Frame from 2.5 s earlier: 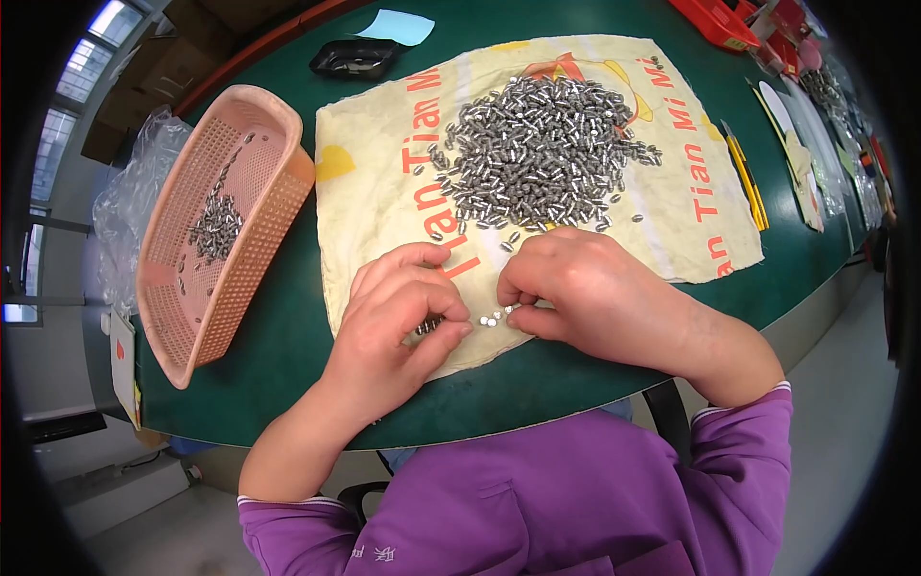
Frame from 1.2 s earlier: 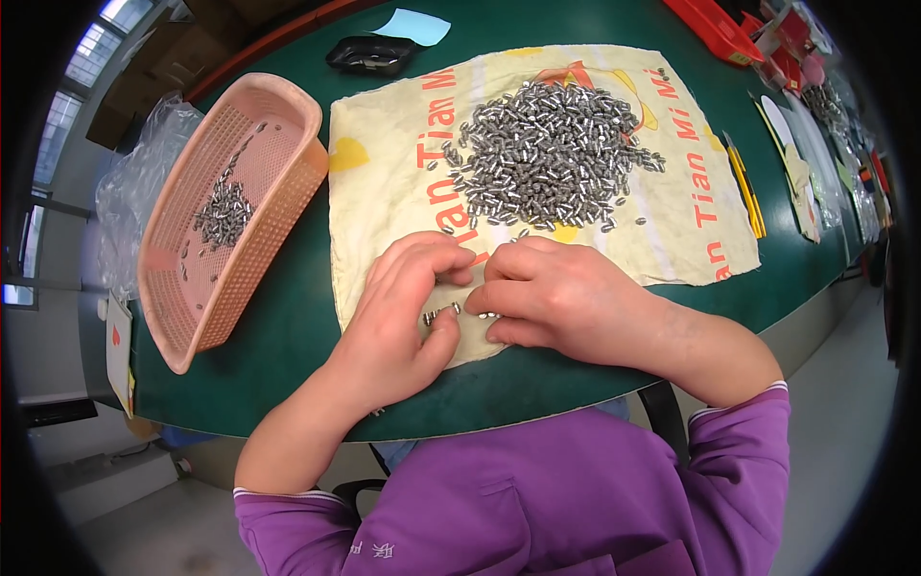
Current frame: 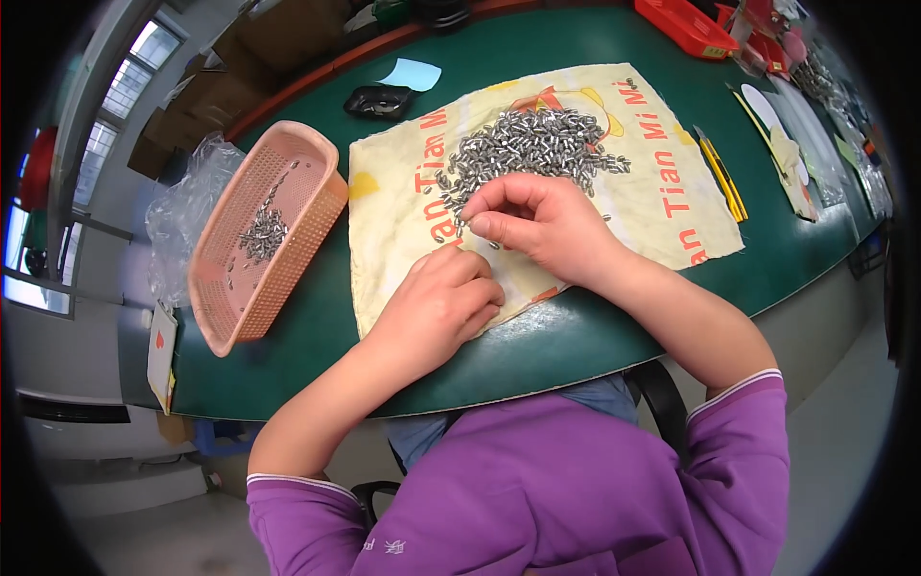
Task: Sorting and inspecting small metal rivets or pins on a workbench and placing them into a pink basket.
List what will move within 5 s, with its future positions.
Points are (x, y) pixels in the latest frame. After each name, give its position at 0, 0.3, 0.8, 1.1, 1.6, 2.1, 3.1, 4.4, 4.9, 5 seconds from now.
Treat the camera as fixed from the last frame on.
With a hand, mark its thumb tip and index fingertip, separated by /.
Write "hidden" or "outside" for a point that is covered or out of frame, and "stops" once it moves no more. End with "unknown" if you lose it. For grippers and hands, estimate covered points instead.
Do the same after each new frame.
second bunch of small silver rivets: (433, 305) (433, 305) (433, 305) (433, 305) (433, 305) (434, 304) (439, 311) (421, 321) hidden hidden
left hand: (487, 312)/(493, 296) (451, 267)/(479, 272) (223, 194)/(229, 178) (370, 276)/(369, 231) (416, 304)/(426, 246) (438, 317)/(433, 248) (442, 334)/(442, 252) (427, 305)/(456, 290) (225, 219)/(226, 198) (227, 219)/(222, 193)
right hand: (470, 223)/(463, 214) (467, 296)/(453, 277) (466, 271)/(460, 256) (479, 277)/(470, 267) (478, 300)/(465, 285) (461, 312)/(460, 299) (471, 327)/(463, 304) (443, 323)/(430, 304) (464, 221)/(452, 209) (477, 205)/(465, 194)

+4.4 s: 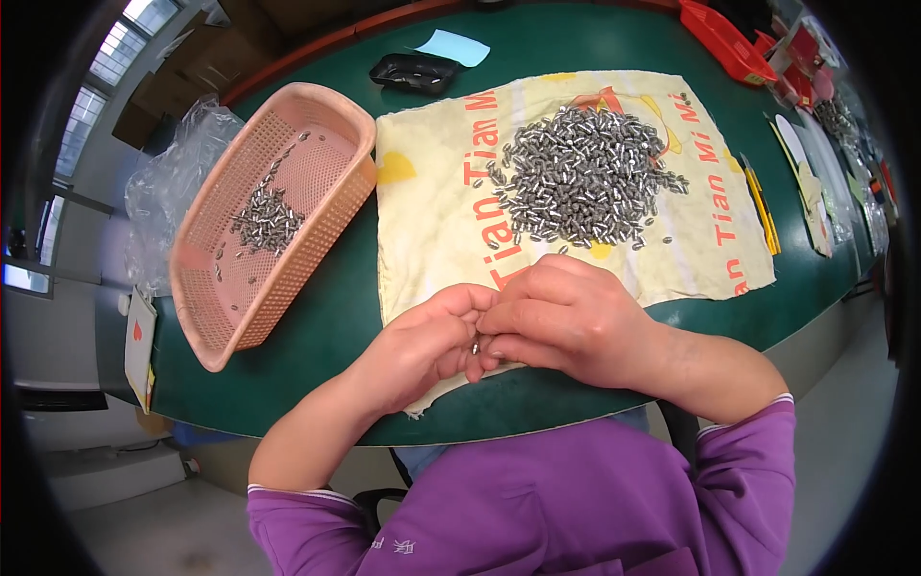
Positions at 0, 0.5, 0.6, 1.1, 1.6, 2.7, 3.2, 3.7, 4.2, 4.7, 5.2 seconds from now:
third bunch of small silver rivets: hidden hidden hidden hidden (495, 268) (509, 308) (503, 315) (511, 318) stops
left hand: (474, 321)/(505, 303) (219, 199)/(221, 172) (221, 198)/(216, 165) (476, 267)/(479, 227) (496, 281)/(502, 239) (488, 321)/(491, 301) (492, 329)/(490, 307) (498, 333)/(494, 311) (499, 338)/(493, 313) (481, 328)/(482, 296) (473, 325)/(481, 297)
right hand: (497, 346)/(488, 325) (531, 229)/(521, 213) (546, 211)/(535, 197) (551, 251)/(542, 229) (521, 273)/(507, 256) (538, 315)/(531, 295) (534, 318)/(525, 307) (538, 309)/(533, 296) (540, 325)/(547, 308) (553, 293)/(556, 282) unknown

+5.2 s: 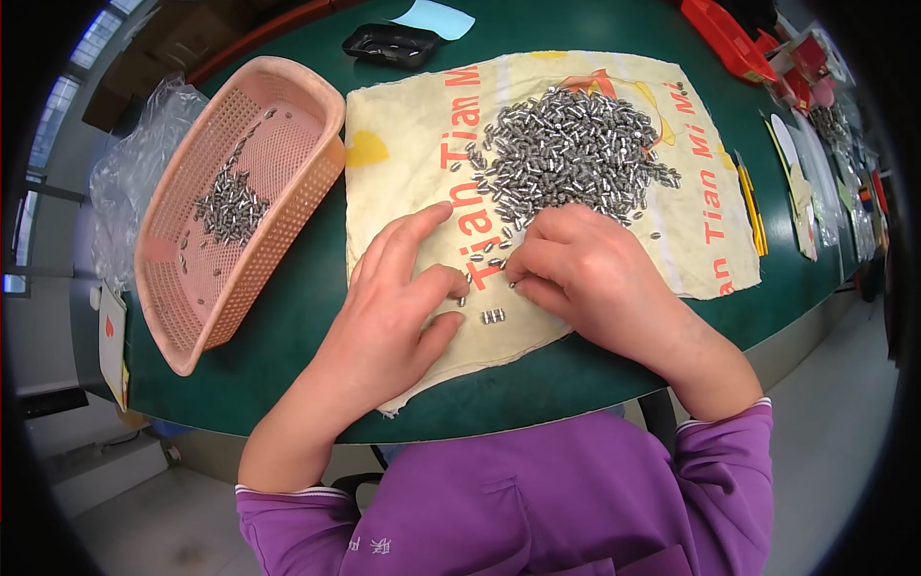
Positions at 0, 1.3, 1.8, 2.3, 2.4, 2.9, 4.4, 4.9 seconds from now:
left hand: (449, 320)/(457, 292) (446, 304)/(451, 282) (443, 312)/(445, 290) (455, 329)/(452, 308) (458, 331)/(455, 311) (459, 337)/(462, 310) (436, 329)/(428, 310) (446, 334)/(444, 310)

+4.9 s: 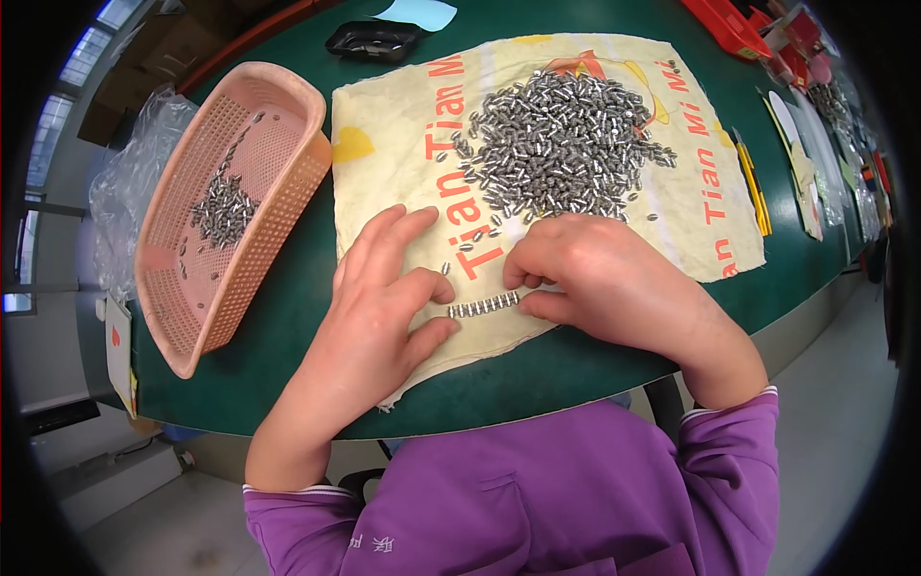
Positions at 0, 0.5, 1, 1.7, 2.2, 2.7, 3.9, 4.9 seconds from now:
third bunch of small silver rivets: (484, 305) (485, 306) (478, 308) (464, 311) (474, 307) (473, 308) (473, 310) (493, 305)
left hand: (440, 327)/(436, 303) (447, 328)/(443, 306) (424, 335)/(406, 306) (417, 333)/(402, 297) (409, 305)/(411, 283) (397, 285)/(398, 270) (434, 337)/(432, 324) (472, 314)/(472, 299)
right hand: (537, 304)/(527, 282) (538, 302)/(529, 281) (546, 302)/(532, 300) (522, 323)/(502, 311) (565, 314)/(540, 295) (545, 322)/(520, 302) (531, 338)/(496, 303) (515, 314)/(518, 298)

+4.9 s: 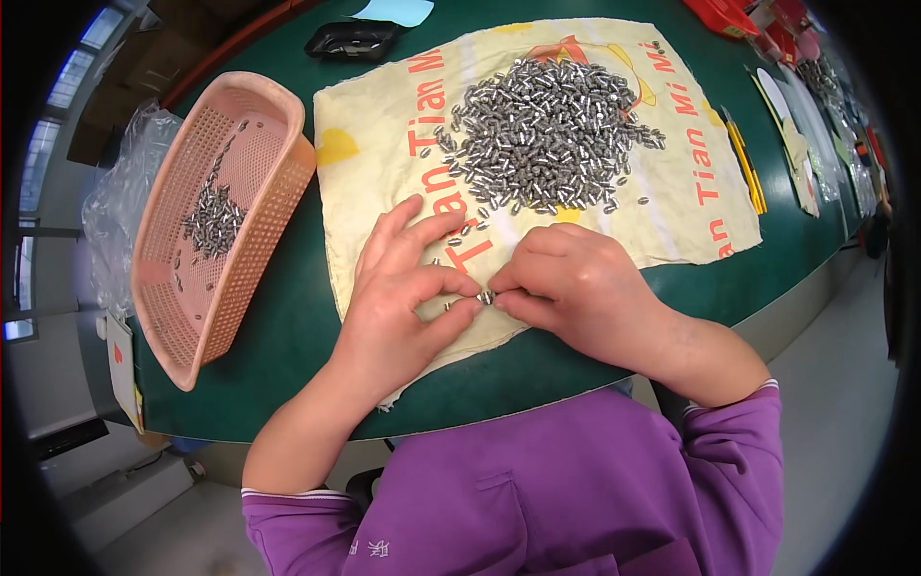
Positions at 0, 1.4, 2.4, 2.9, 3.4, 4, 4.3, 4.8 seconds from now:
third bunch of small silver rivets: (486, 298) (497, 302) (543, 236) (571, 194) (537, 247) hidden hidden hidden
left hand: (466, 308)/(465, 293) (470, 329)/(463, 290) (455, 293)/(448, 274) (433, 278)/(425, 265) (410, 238)/(467, 252) (124, 216)/(137, 193) (283, 252)/(264, 219) (443, 329)/(443, 298)
right hand: (509, 306)/(511, 290) (509, 324)/(498, 297) (501, 307)/(495, 290) (587, 169)/(538, 170) (533, 256)/(522, 235) (514, 257)/(496, 241) (504, 313)/(501, 292) (491, 319)/(494, 293)

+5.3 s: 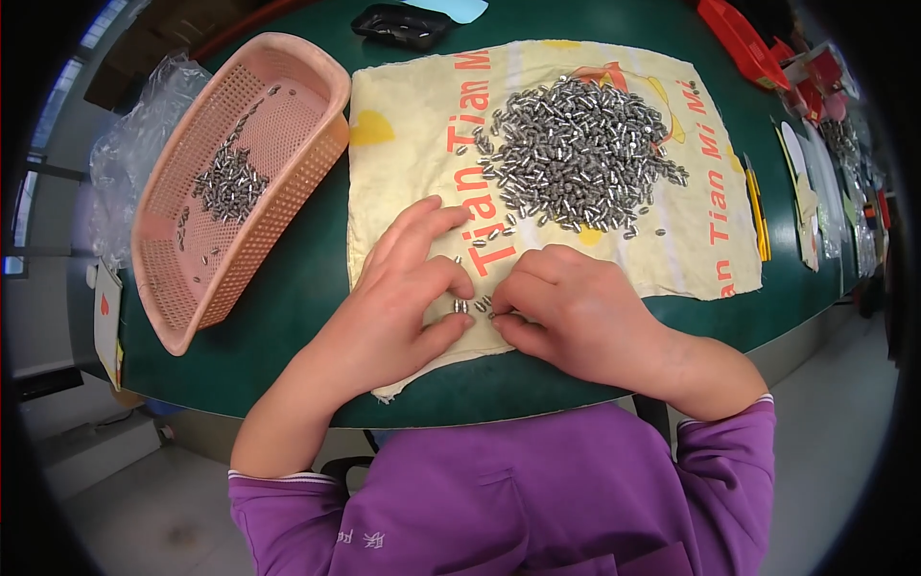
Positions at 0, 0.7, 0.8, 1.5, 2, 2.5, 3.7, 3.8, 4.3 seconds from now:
left hand: (458, 322)/(459, 300) (454, 323)/(452, 306) (454, 320)/(453, 303) (457, 325)/(453, 310) (442, 322)/(447, 299) (442, 320)/(443, 304) (448, 336)/(449, 302) stops
right hand: (505, 326)/(510, 308) (509, 310)/(501, 288) (506, 308)/(497, 288) (506, 313)/(505, 296) (496, 318)/(484, 295) (494, 317)/(491, 303) (514, 302)/(500, 281) (512, 304)/(494, 278) (520, 307)/(495, 275)

